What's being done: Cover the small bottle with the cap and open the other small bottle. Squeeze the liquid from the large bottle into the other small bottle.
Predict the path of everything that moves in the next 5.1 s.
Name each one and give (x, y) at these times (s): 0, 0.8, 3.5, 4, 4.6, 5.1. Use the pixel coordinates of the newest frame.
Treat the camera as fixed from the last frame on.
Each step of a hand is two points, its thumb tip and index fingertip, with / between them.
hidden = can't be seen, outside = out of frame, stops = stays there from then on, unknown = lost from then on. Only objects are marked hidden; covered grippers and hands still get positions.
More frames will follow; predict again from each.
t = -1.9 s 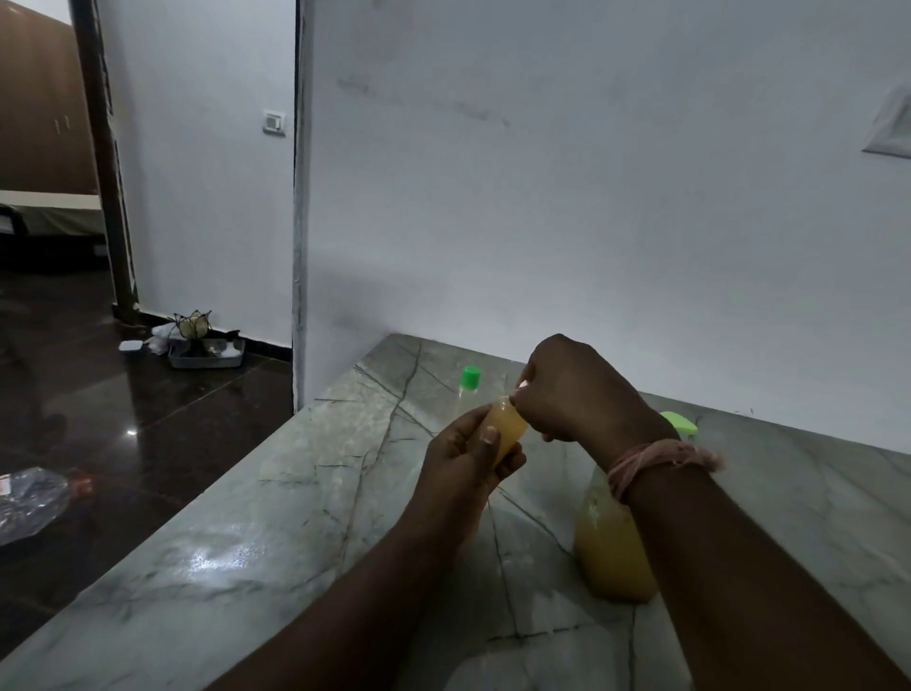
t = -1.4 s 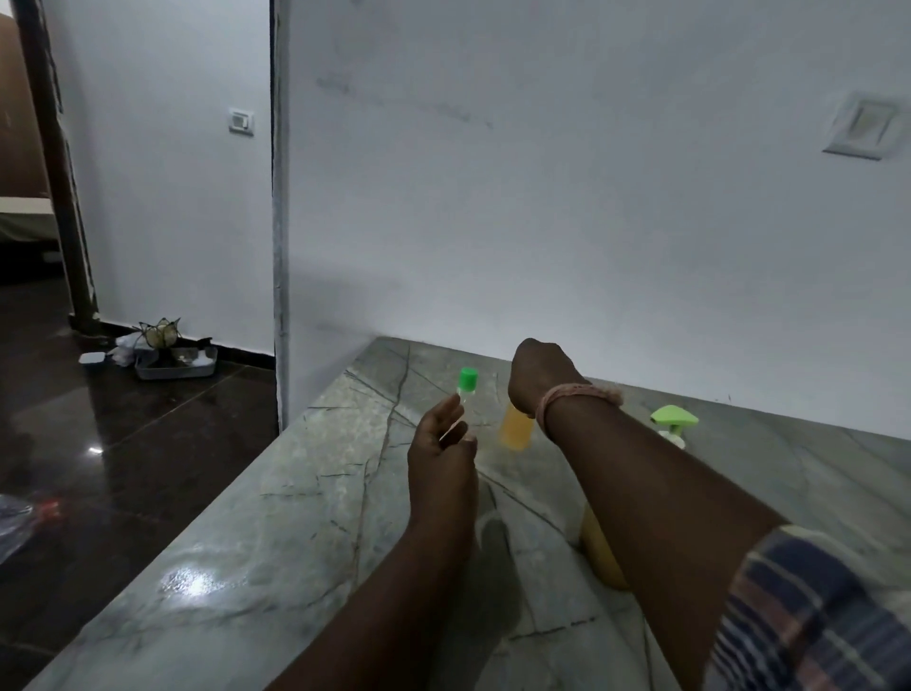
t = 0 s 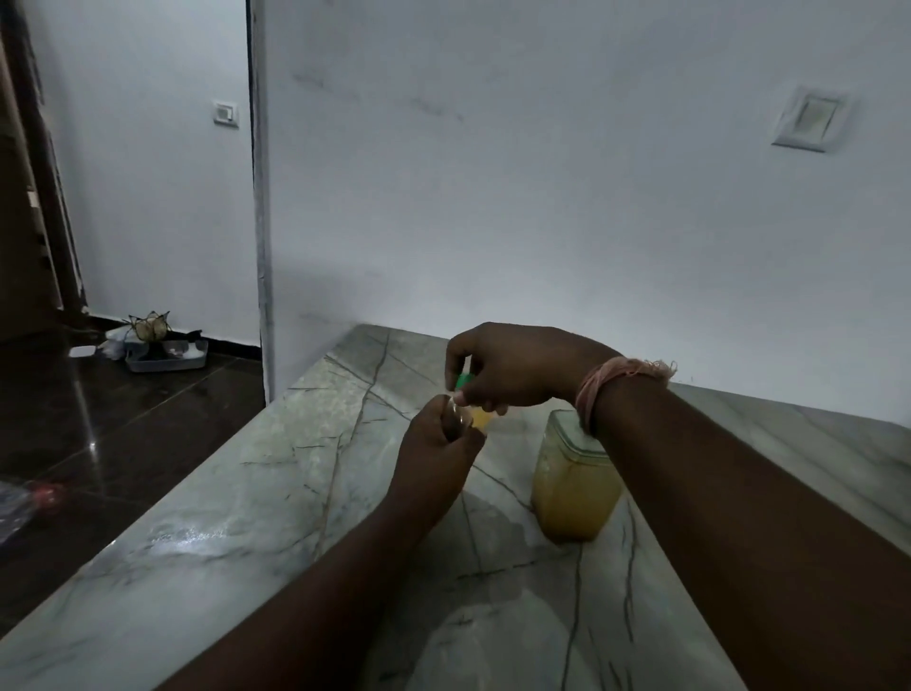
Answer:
small clear oval bottle: (454, 420) (447, 419) (532, 415) (533, 416) (534, 419) (540, 420)
left hand: (483, 426)/(478, 421) (479, 424)/(463, 428) (540, 431)/(540, 398) (512, 410)/(539, 396) (503, 415)/(538, 393) (521, 417)/(545, 413)
right hand: (458, 394)/(453, 388) (466, 370)/(447, 377) (587, 372)/(584, 386) (585, 364)/(586, 389) (594, 374)/(597, 392) (585, 366)/(580, 385)

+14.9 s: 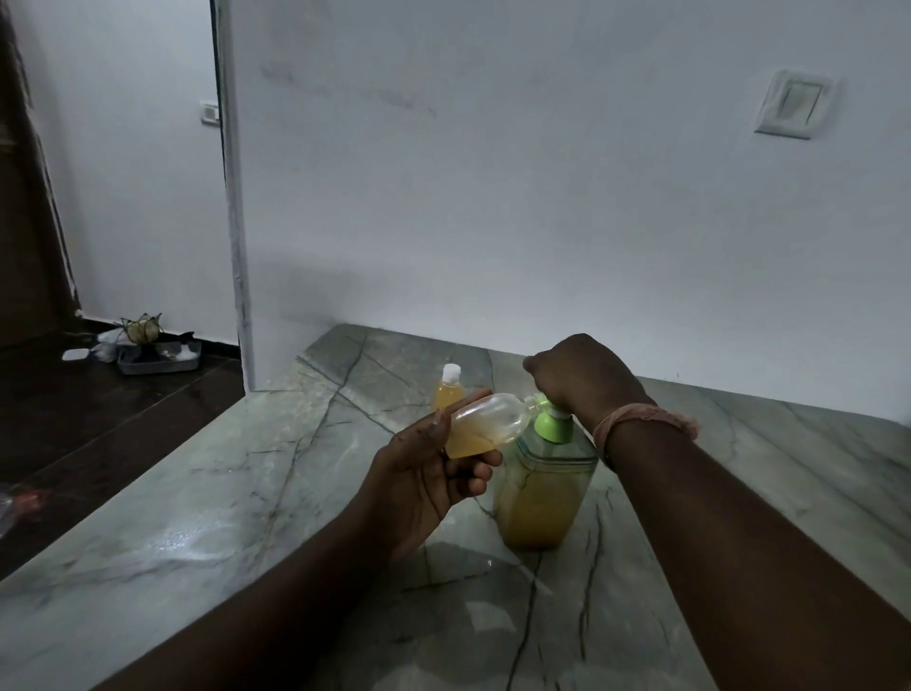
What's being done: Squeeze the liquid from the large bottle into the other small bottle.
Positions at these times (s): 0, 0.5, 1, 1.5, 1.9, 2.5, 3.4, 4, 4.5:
right hand: (540, 368)/(548, 384) (538, 367)/(551, 383) (539, 360)/(551, 378) (540, 358)/(552, 372) (538, 359)/(551, 373) (540, 360)/(551, 376) (534, 350)/(551, 371) (538, 368)/(547, 384) (537, 369)/(546, 385)

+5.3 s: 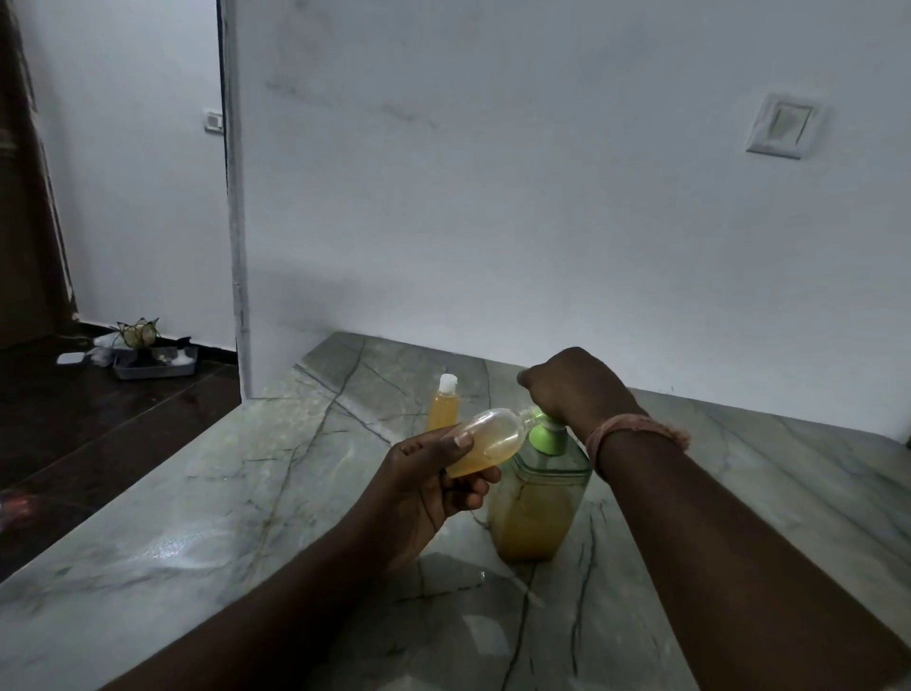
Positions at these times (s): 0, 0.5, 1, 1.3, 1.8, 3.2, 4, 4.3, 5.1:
right hand: (527, 380)/(539, 395) (533, 382)/(543, 396) (535, 376)/(546, 394) (529, 357)/(548, 381) (530, 371)/(543, 392) (529, 379)/(541, 395) (529, 368)/(545, 384) (530, 376)/(539, 392) (533, 383)/(542, 396)

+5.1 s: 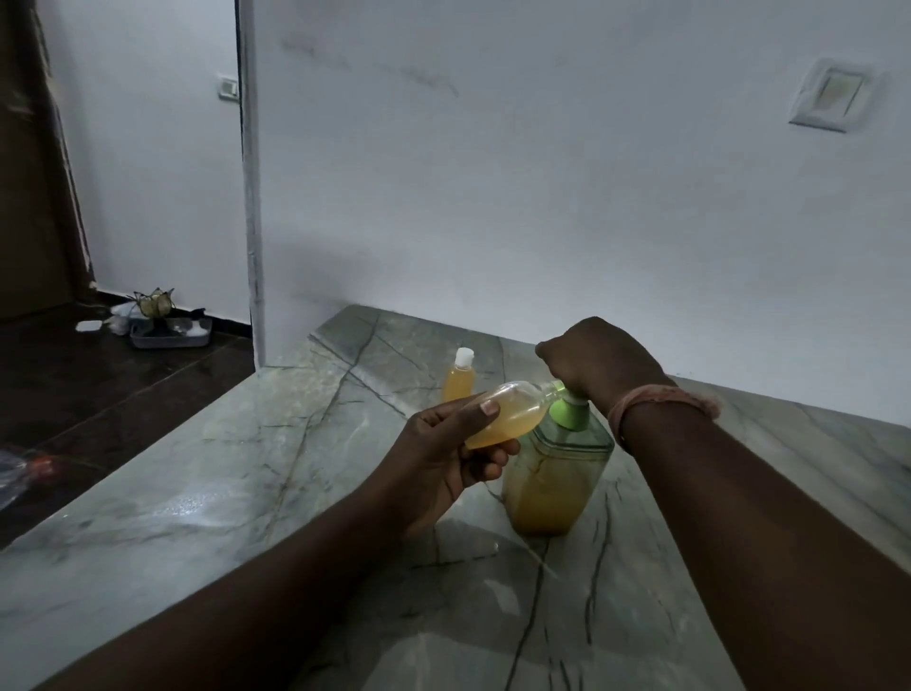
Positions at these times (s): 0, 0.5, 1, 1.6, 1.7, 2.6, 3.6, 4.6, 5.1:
left hand: (490, 406)/(514, 401) (492, 411)/(515, 401) (490, 407)/(515, 401) (490, 411)/(516, 404) (489, 411)/(514, 404) (494, 411)/(517, 413) (495, 411)/(522, 411) (501, 417)/(522, 416) (503, 418)/(524, 420)

